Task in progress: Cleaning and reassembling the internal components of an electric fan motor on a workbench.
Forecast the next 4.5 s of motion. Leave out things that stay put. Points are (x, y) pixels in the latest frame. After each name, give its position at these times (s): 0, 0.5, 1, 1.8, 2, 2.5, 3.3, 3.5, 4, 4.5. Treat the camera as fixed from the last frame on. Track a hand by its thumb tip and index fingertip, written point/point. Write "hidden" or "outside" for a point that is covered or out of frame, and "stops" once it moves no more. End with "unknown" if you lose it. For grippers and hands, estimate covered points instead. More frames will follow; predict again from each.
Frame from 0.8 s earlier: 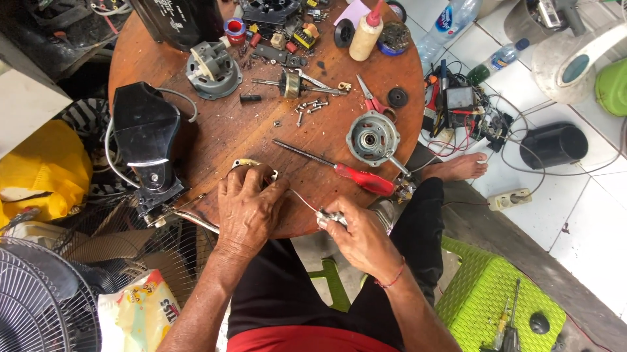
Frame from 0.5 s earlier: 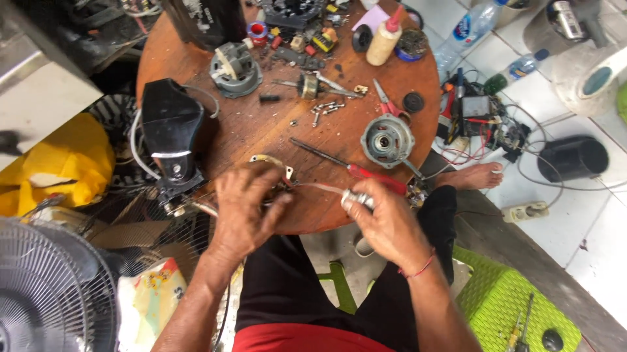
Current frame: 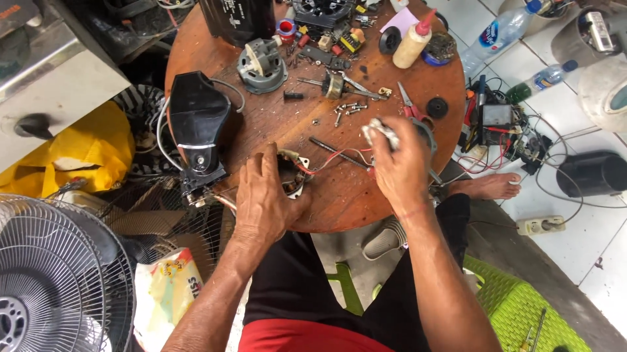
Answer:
motor stator with copper coils and wires: (289, 174) (282, 167) (288, 173) (276, 165) (273, 171) (267, 173) (273, 169) (272, 172) (265, 173) (267, 173)
crumpled white cleaning rag: (379, 134) (348, 210) (311, 194) (291, 164) (273, 148) (254, 166) (281, 137) (287, 141) (271, 157) (277, 152)
left hand: (306, 193)/(271, 142) (279, 151)/(288, 150) (293, 144)/(291, 151) (268, 180)/(263, 180) (256, 180)/(256, 184) (242, 168)/(252, 176) (236, 191)/(240, 179) (242, 219)/(243, 204) (243, 200)/(244, 185) (238, 198)/(222, 191)
right hand: (371, 131)/(375, 122) (349, 204)/(348, 188) (321, 186)/(320, 171) (310, 169)/(292, 148) (267, 175)/(245, 158) (265, 162)/(255, 163) (288, 136)/(284, 133) (297, 142)/(290, 135) (288, 160)/(274, 152) (284, 181)/(271, 176)

